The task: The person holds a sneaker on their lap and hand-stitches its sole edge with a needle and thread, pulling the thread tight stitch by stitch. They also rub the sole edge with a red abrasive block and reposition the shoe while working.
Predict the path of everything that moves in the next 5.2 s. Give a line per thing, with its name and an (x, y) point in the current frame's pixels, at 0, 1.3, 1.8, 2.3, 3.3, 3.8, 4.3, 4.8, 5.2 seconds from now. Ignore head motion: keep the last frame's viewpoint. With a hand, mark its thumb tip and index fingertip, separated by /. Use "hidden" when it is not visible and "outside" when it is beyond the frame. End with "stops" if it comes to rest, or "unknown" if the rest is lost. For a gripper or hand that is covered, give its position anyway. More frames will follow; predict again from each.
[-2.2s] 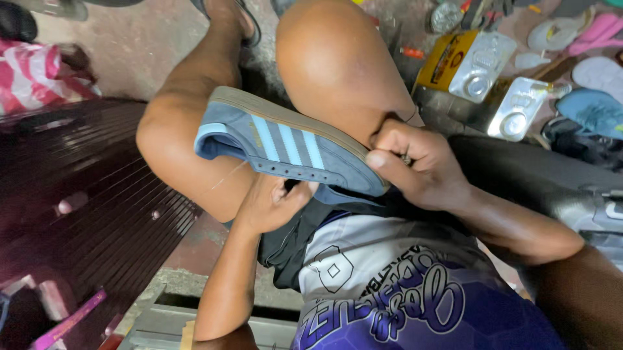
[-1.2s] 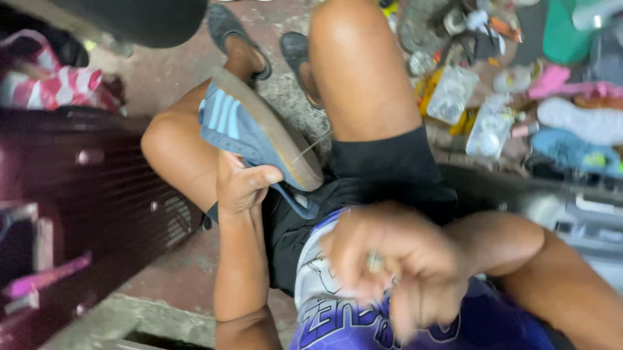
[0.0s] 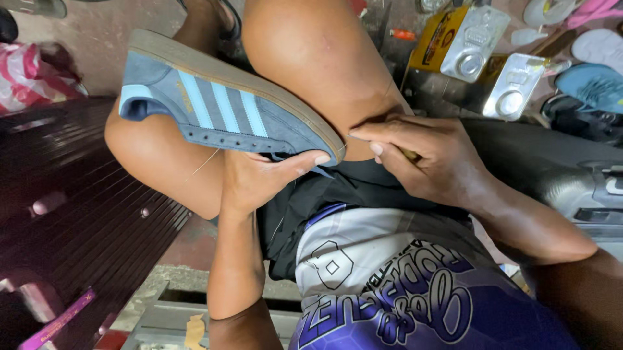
blue suede sneaker with light blue stripes: (229, 107) (233, 122) (222, 129) (218, 125) (220, 124) (229, 120) (256, 104) (251, 108) (256, 119)
brass-handled stitching awl: (405, 153) (352, 133) (349, 134) (346, 135) (348, 141) (381, 124) (416, 107) (409, 107) (416, 119)
thin stitching thread: (204, 163) (204, 163) (204, 163) (204, 163) hidden hidden (195, 174) (237, 178) (223, 180)
left hand: (322, 160)/(307, 131) (334, 147)/(319, 132) (336, 150)/(325, 138) (330, 150)/(333, 142) (337, 151)/(326, 139) (327, 155)/(308, 139) (199, 207)/(158, 193) (185, 189)/(203, 195) (286, 155)/(285, 154)
right hand: (376, 147)/(358, 131) (377, 151)/(361, 128) (386, 149)/(360, 130) (376, 144)/(375, 132) (378, 155)/(375, 142) (364, 142)/(367, 135) (392, 121)/(383, 112) (384, 123)/(374, 115) (391, 131)/(379, 127)

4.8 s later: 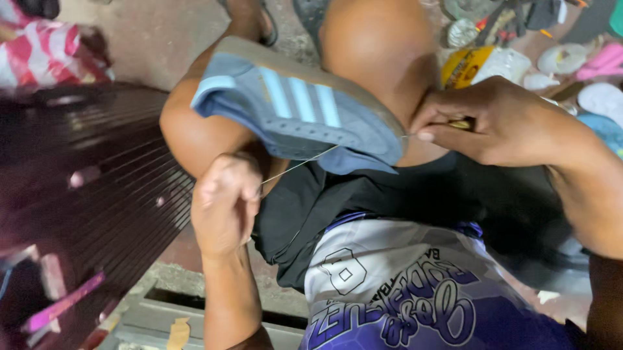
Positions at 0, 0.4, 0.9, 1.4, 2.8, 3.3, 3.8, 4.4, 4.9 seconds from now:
blue suede sneaker with light blue stripes: (304, 107) (305, 117) (294, 131) (296, 130) (314, 119) (314, 119) (314, 119) (305, 120) (313, 121)
brass-handled stitching awl: (456, 124) (460, 137) (411, 145) (406, 148) hidden hidden (488, 151) hidden hidden
thin stitching thread: (297, 165) (266, 172) (235, 179) (243, 177) (422, 150) (417, 170) (433, 168) (404, 184) (415, 181)
left hand: (236, 172)/(249, 181) (326, 156)/(323, 155) (316, 166)/(314, 155) (331, 152)/(330, 142) (305, 171)/(296, 170) (413, 164)/(415, 156) (411, 174)/(432, 126) (427, 197)/(422, 109) (432, 189)/(425, 98)
right hand: (429, 136)/(419, 128) (435, 145)/(423, 139) (438, 156)/(428, 147) (436, 160)/(428, 147) (456, 158)/(510, 145) (430, 202)/(435, 176) (446, 171)/(450, 163) (535, 59)/(526, 45) (444, 170)/(435, 143)

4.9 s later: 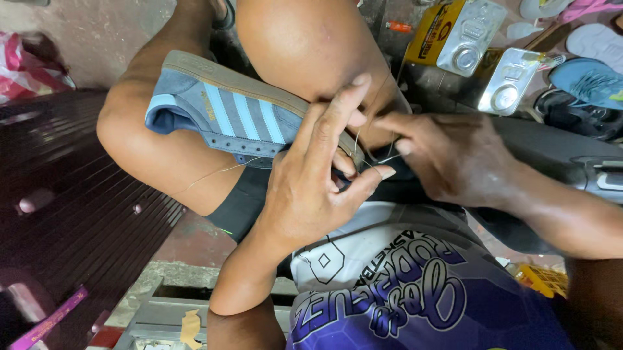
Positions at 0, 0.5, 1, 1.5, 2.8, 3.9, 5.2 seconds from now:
blue suede sneaker with light blue stripes: (248, 115) (251, 121) (251, 117) (253, 118) (247, 125) (232, 111) (213, 141)
brass-handled stitching awl: hidden (390, 160) (380, 156) (383, 147) (367, 151) (328, 123) (414, 193)
thin stitching thread: (382, 160) (264, 185) (259, 173) (195, 169) (361, 117) stops
left hand: (388, 172)/(359, 75) (245, 185)/(224, 174) (225, 179)/(210, 223) (108, 188)/(96, 207) (272, 155)/(264, 168) (281, 151)/(277, 133) (311, 195)/(293, 171)
right hand: (411, 144)/(397, 116) (365, 194)/(359, 137) (342, 171)/(345, 136) (344, 164)/(349, 130) (361, 186)/(372, 154) (294, 128)/(322, 137) (378, 186)/(357, 176)

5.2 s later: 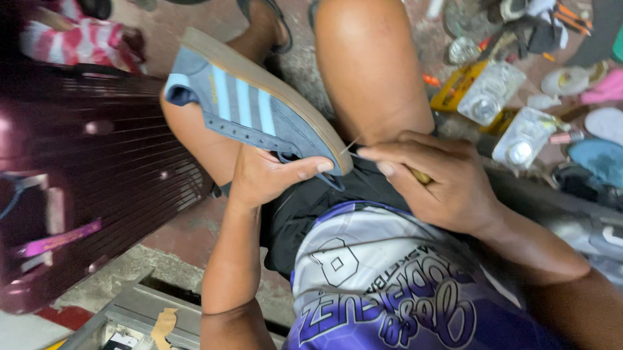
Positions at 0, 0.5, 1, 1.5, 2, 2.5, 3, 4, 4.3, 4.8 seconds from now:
blue suede sneaker with light blue stripes: (255, 107) (271, 103) (274, 97) (268, 98) (265, 110) (269, 103) (276, 87) (285, 92) (293, 94) (293, 108)
brass-handled stitching awl: (417, 173) (408, 166) (371, 133) (369, 125) (380, 132) (381, 126) (391, 127) (434, 114) (440, 119) (396, 124)
thin stitching thread: (350, 145) (350, 145) (350, 145) (350, 145) (350, 145) (350, 145) (333, 142) (301, 137) (272, 146) (233, 157)
left hand: (325, 168)/(315, 142) (342, 156)/(334, 138) (355, 143)/(341, 129) (364, 141)/(345, 123) (358, 157)/(368, 142) (364, 147)/(368, 137) (299, 138)/(291, 133) (255, 142)/(261, 140) (323, 140)/(322, 137) (321, 150)/(320, 139)
right hand: (386, 165)/(369, 149) (383, 156)/(367, 139) (400, 151)/(382, 130) (396, 136)/(378, 121) (416, 145)/(390, 126) (402, 138)/(398, 124) (400, 131)/(408, 127) (416, 126)/(409, 120) (418, 128)/(409, 124) (416, 136)/(406, 116)

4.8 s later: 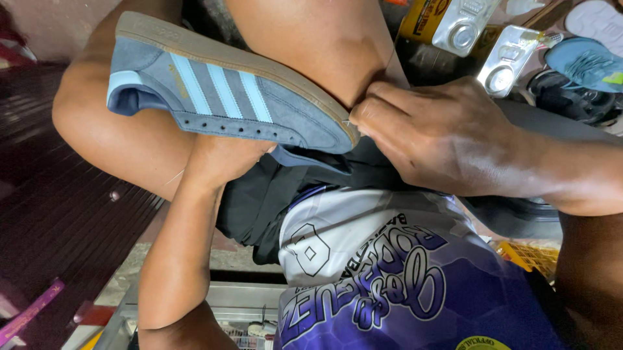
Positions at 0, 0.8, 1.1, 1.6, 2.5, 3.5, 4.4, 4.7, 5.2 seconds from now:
blue suede sneaker with light blue stripes: (229, 94) (227, 100) (227, 101) (226, 104) (219, 98) (206, 105) (221, 106) (215, 102) (210, 101)
brass-handled stitching awl: (349, 122) (350, 120) (351, 120) (363, 123) (384, 129) hidden (363, 136) (358, 139) (353, 138)
thin stitching thread: (175, 177) (180, 174) (349, 121) (366, 112) (355, 142) (336, 146) (241, 172) (243, 157) (178, 167)
left hand: (275, 137)/(271, 123) (278, 136)/(277, 113) (276, 139)/(272, 124) (228, 149)/(222, 145) (301, 149)/(303, 108) (365, 164)/(319, 66) (190, 200)/(199, 207) (207, 176)/(210, 176) (95, 181)/(97, 209)
right hand: (373, 131)/(358, 111) (366, 121)/(361, 110) (357, 138)/(395, 106) (400, 110)/(447, 83) (364, 160)/(359, 125) unknown

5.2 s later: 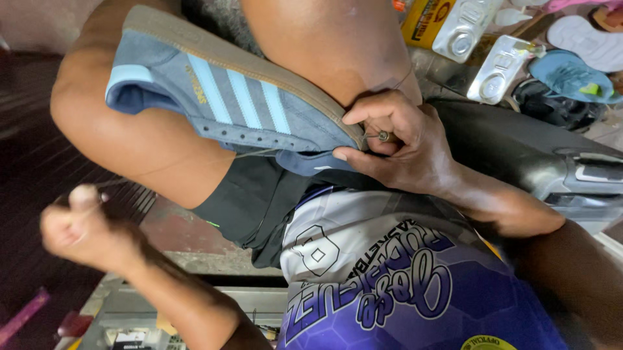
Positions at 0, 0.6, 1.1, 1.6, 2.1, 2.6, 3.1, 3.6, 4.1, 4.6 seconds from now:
blue suede sneaker with light blue stripes: (236, 94) (239, 98) (238, 105) (239, 100) (234, 103) (235, 101) (224, 94) (245, 109) (235, 113) (235, 114)
brass-handled stitching awl: (384, 137) (386, 127) (387, 144) (335, 138) (387, 126) (420, 102) (367, 117) (468, 131) (342, 159) (341, 157)
thin stitching thread: (180, 165) (176, 162) (176, 162) (176, 162) (176, 162) (387, 76) (168, 157) (355, 115) stops
left hand: (93, 179)/(95, 210) (277, 141)/(269, 148) (269, 147)/(271, 140) (270, 133)/(269, 126) (266, 151)/(272, 147) (292, 151)/(291, 135) (288, 150)/(284, 132) (328, 163)/(321, 141) (314, 164)/(307, 146) (319, 165)/(311, 147)
right hand: (343, 151)/(355, 112) (344, 153)/(352, 109) (369, 181)/(360, 105) (336, 173)/(332, 117) (361, 174)/(361, 116) (393, 133)/(393, 149) (326, 114)/(351, 124) (432, 106)/(413, 103) (372, 163)/(350, 150) (376, 167)/(349, 150)

